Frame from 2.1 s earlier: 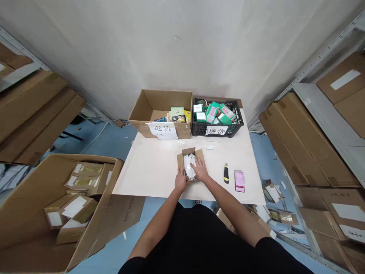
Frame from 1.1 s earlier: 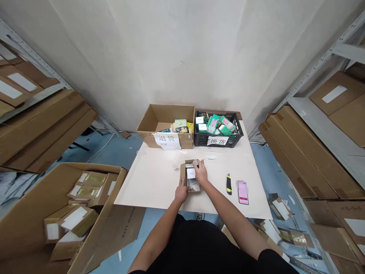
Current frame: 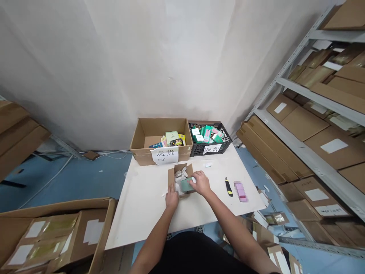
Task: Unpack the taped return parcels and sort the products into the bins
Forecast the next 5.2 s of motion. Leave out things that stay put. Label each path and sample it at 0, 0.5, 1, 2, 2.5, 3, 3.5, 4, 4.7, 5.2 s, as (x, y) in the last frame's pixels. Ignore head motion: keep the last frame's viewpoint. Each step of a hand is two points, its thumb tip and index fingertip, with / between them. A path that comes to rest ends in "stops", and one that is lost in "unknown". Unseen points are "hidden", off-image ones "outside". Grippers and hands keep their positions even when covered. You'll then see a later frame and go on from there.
small open cardboard parcel: (180, 180) (170, 183) stops
green and white product box: (187, 185) (194, 185) (198, 183) stops
pink bottle: hidden hidden hidden hidden hidden (206, 163) (210, 162) (217, 157) (224, 157) (225, 154)
left hand: (176, 197)/(177, 195) (165, 203)/(165, 199) (191, 189)/(190, 180) (196, 179)/(199, 176) (195, 188)/(197, 178) (196, 189)/(197, 175) (207, 180)/(208, 167) (263, 210)/(284, 192) (229, 152)/(216, 138) (234, 147)/(211, 130)
right hand: (191, 180)/(190, 176) (193, 182)/(194, 176) (201, 181)/(203, 177) (204, 182)/(203, 175) (195, 184)/(198, 181) (211, 157)/(216, 156) (211, 154)/(216, 153) (218, 149)/(222, 147) (229, 154)/(224, 145) (226, 167)/(226, 144)

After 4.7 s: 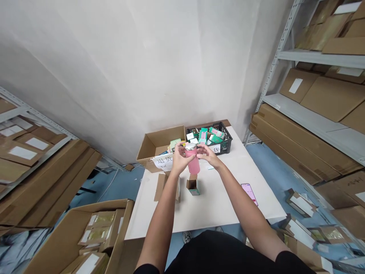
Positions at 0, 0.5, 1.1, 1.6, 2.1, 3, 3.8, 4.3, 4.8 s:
pink bottle: (193, 161) (192, 157) (188, 155) (180, 152) (174, 157) (182, 161) (187, 176) (191, 183) hidden
left hand: (196, 155)/(185, 143) (194, 149)/(178, 136) (190, 151)/(176, 135) (181, 150)/(170, 134) (175, 151)/(164, 137) (180, 152)/(180, 145) (186, 171)/(189, 170) (192, 186)/(195, 183) (191, 182)/(193, 178)
right hand: (196, 157)/(196, 148) (192, 170)/(198, 147) (185, 173)/(195, 147) (176, 168)/(192, 146) (174, 168)/(186, 147) (182, 173)/(191, 155) (196, 184)/(197, 189) (196, 181)/(196, 188) (193, 186)/(194, 183)

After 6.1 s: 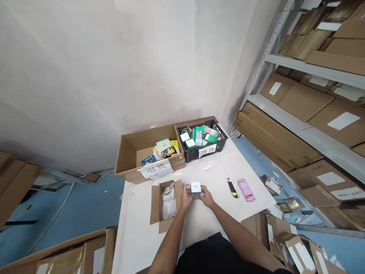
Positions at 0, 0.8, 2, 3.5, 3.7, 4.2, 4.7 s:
small open cardboard parcel: (167, 203) (167, 203) (166, 207) outside outside hidden hidden
white plastic packing cushion: (168, 201) (168, 201) (166, 203) outside outside hidden hidden
green and white product box: (196, 190) (216, 121) hidden hidden hidden hidden hidden
left hand: (194, 195)/(191, 187) (211, 127)/(207, 120) (166, 215)/(166, 206) outside outside (296, 233)/(306, 232) (193, 239)/(195, 228)
right hand: (198, 195)/(199, 187) (216, 126)/(217, 122) (170, 213)/(166, 205) outside outside (329, 247)/(323, 237) (223, 225)/(218, 213)

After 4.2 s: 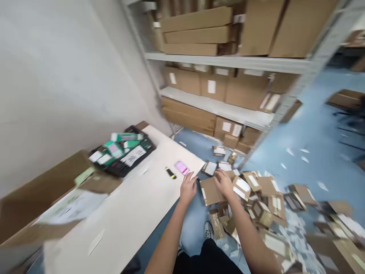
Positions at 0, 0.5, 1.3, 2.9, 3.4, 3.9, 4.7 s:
taped cardboard parcel with white label: hidden hidden hidden outside outside outside (115, 218)
left hand: (193, 182)/(198, 177) (103, 252)/(104, 241) outside outside outside outside (124, 237)/(120, 222)
right hand: (214, 177)/(213, 172) (130, 219)/(124, 211) outside unknown

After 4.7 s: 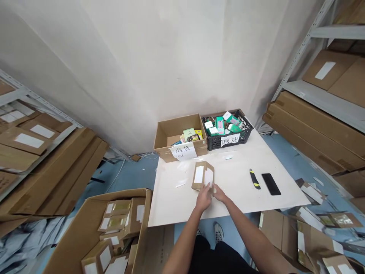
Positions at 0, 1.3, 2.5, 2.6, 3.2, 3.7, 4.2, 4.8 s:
taped cardboard parcel with white label: (203, 177) (211, 177) (214, 180) (213, 179) (214, 177) (212, 180) stops
black and yellow utility knife: (254, 180) (254, 180) (211, 167) (210, 167) (221, 188) (229, 179) (227, 179) (229, 183)
left hand: (207, 197)/(207, 183) (210, 184)/(206, 168) (213, 188)/(209, 168) (214, 188)/(208, 168) (211, 185)/(209, 169) (211, 186)/(207, 178) (208, 186)/(209, 176) (208, 186)/(209, 177)
right hand: (211, 193)/(209, 182) (272, 181)/(276, 177) (214, 171)/(211, 163) (212, 171)/(210, 164) (222, 195)/(219, 186) (222, 181)/(231, 174) (228, 181)/(227, 175) (231, 186)/(229, 181)

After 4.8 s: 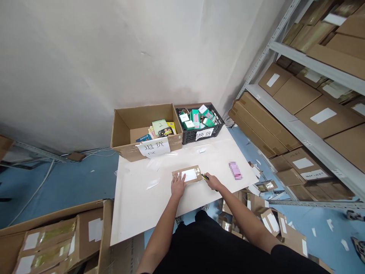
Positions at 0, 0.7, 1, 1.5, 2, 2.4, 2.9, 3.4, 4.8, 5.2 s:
taped cardboard parcel with white label: (187, 176) (185, 174) (184, 175) (181, 177) (181, 176) (184, 176) (194, 177) (180, 181) (182, 175) (183, 173)
black and yellow utility knife: (205, 177) (197, 161) (197, 175) (199, 172) (199, 174) (199, 181) (200, 172) (195, 182) (180, 163) (193, 182)
left hand: (186, 184)/(186, 175) (180, 185)/(182, 182) (182, 184)/(186, 172) (184, 184)/(184, 174) (185, 183)/(184, 174) (178, 177)/(177, 170) (187, 187)/(188, 179) (178, 187)/(171, 182) (182, 182)/(178, 170) (182, 181)/(178, 169)
right hand: (208, 180)/(205, 175) (193, 165)/(200, 158) (192, 181)/(199, 171) (199, 171)/(199, 165) (200, 178)/(198, 173) (193, 181)/(201, 174) (199, 165)/(199, 169) (192, 174)/(193, 179) (176, 167)/(180, 164) (193, 186)/(193, 184)

